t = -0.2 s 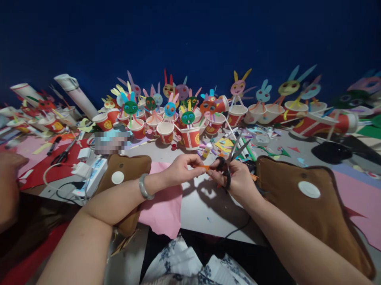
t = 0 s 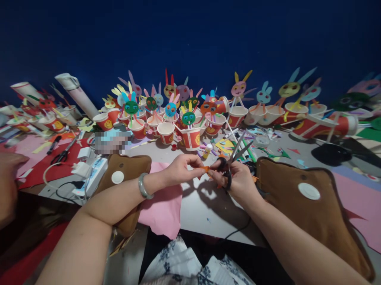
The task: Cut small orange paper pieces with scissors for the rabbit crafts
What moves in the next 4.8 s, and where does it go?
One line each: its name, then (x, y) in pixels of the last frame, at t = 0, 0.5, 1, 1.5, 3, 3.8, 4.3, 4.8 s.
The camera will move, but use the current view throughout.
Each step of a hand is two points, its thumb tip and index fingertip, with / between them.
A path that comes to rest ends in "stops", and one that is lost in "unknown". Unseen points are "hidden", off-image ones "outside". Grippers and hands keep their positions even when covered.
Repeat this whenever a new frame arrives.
black-handled scissors: (230, 162) (211, 170) (210, 171) (209, 169) stops
small orange paper piece: (206, 169) (197, 150) (201, 156) (202, 157) (201, 160) (199, 159) (199, 157) (198, 156)
left hand: (207, 170)/(201, 172) (198, 151)/(193, 154) (203, 158)/(198, 160) (203, 160)/(199, 162) (202, 161)/(197, 161) (197, 153)/(196, 159) (203, 162)/(198, 160) (202, 162)/(198, 160)
right hand: (206, 171)/(212, 169) (199, 180)/(204, 177) (198, 183)/(204, 181) (198, 183)/(204, 183) (200, 185)/(209, 186) stops

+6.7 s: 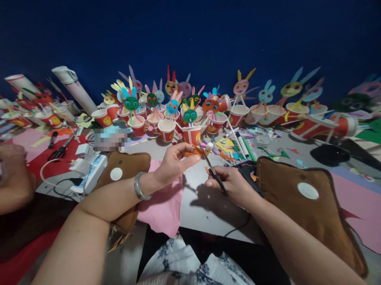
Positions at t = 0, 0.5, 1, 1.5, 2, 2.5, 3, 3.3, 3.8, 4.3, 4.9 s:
black-handled scissors: (211, 166) (210, 166) (210, 166) (215, 164) (227, 161) (227, 160) (211, 169) stops
small orange paper piece: (197, 152) (196, 151) (196, 152) (198, 156) (206, 175) (204, 159) (203, 157) stops
left hand: (201, 157)/(197, 155) (200, 154)/(196, 155) (201, 154)/(196, 154) (200, 160)/(197, 159) (204, 177)/(203, 177) (208, 162)/(200, 165) (207, 160)/(201, 164) (208, 161)/(202, 164) (208, 162)/(202, 164) (207, 161)/(200, 162) (203, 160)/(197, 160)
right hand: (201, 180)/(215, 184) (202, 179)/(216, 185) (202, 178)/(216, 184) (202, 178)/(210, 179) (209, 173)/(213, 175) (211, 168)/(212, 168) (198, 183)/(205, 177) (198, 183)/(206, 181) (199, 181)/(206, 181) (200, 181)/(209, 183) (200, 181)/(210, 184)

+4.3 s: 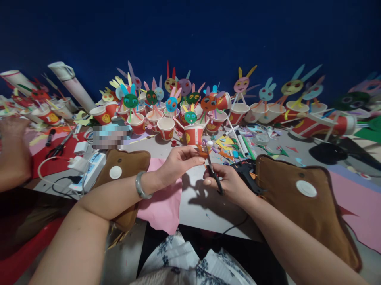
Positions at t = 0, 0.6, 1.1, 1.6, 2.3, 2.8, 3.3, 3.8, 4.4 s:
black-handled scissors: (211, 165) (210, 165) (210, 164) (210, 165) (210, 165) (210, 165) (209, 165) (209, 165) (220, 157)
left hand: (207, 159)/(200, 160) (203, 158)/(197, 158) (202, 150)/(199, 158) (204, 158)/(198, 158) (201, 156)/(193, 157) (204, 154)/(196, 155) (201, 154)/(194, 155) (198, 153)/(194, 153) (199, 154)/(197, 157)
right hand: (200, 179)/(209, 181) (200, 179)/(210, 182) (201, 179)/(211, 182) (200, 180)/(211, 182) (200, 178)/(213, 183) (201, 177)/(212, 183) (200, 177)/(213, 183) (199, 178)/(214, 183) (210, 167)/(214, 180)

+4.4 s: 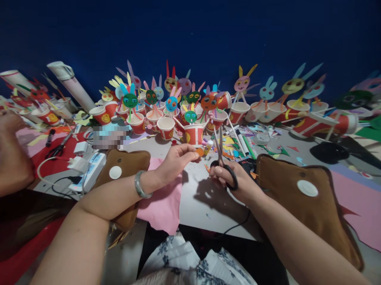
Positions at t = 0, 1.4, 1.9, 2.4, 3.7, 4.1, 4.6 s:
black-handled scissors: (220, 157) (211, 167) (210, 166) stops
left hand: (199, 153)/(197, 156) (204, 155)/(199, 157) (204, 156)/(199, 158) (203, 157)/(199, 158) (201, 156)/(198, 157) (206, 160)/(200, 158) (201, 157)/(198, 156)
right hand: (211, 167)/(215, 179) (200, 182)/(204, 176) (199, 183)/(205, 181) (200, 181)/(207, 183) stops

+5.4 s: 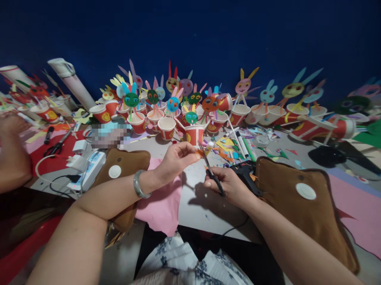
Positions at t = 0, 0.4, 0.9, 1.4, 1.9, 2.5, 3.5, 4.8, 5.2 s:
black-handled scissors: (209, 166) (210, 165) (209, 165) (209, 165) (209, 165) (208, 165) (208, 166) (225, 157) (226, 158)
small orange paper piece: (200, 153) (200, 154) (200, 152) (199, 151) (198, 151) (197, 150) (196, 150) (200, 156) (208, 169)
left hand: (201, 156)/(196, 156) (200, 147)/(199, 154) (202, 155)/(196, 156) (200, 154)/(195, 155) (197, 152)/(194, 153) (200, 153)/(195, 153) (196, 151)/(194, 152) (199, 155)/(198, 157) (207, 168)/(204, 172)
right hand: (199, 181)/(211, 186) (200, 179)/(212, 185) (200, 178)/(213, 185) (200, 179)/(214, 185) (200, 179)/(214, 185) (200, 179)/(214, 186) (199, 179)/(215, 186) (208, 167)/(214, 174) (209, 168)/(212, 173)

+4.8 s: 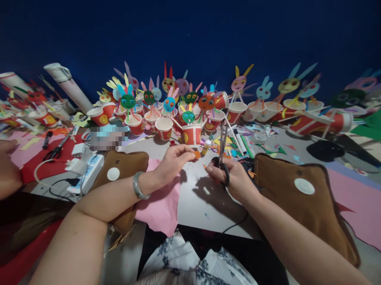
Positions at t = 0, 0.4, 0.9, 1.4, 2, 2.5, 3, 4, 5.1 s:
black-handled scissors: (221, 155) (222, 156) (223, 156) (216, 161) (208, 168) stops
small orange paper piece: (197, 155) (205, 167) (205, 166) (201, 159) (201, 158) (201, 158) (201, 157) stops
left hand: (196, 154)/(195, 156) (204, 167)/(202, 171) (211, 171)/(204, 170) (202, 160)/(199, 162) (201, 158)/(197, 161) (200, 160)/(197, 161) (199, 160)/(196, 160) (199, 158)/(196, 159) (200, 157)/(196, 156)
right hand: (205, 166)/(211, 172) (206, 167)/(210, 172) (206, 166)/(211, 173) (201, 173)/(206, 172) (195, 183)/(201, 178) (196, 182)/(203, 180) (195, 181)/(203, 181) (196, 181)/(205, 182) (196, 181)/(206, 182)

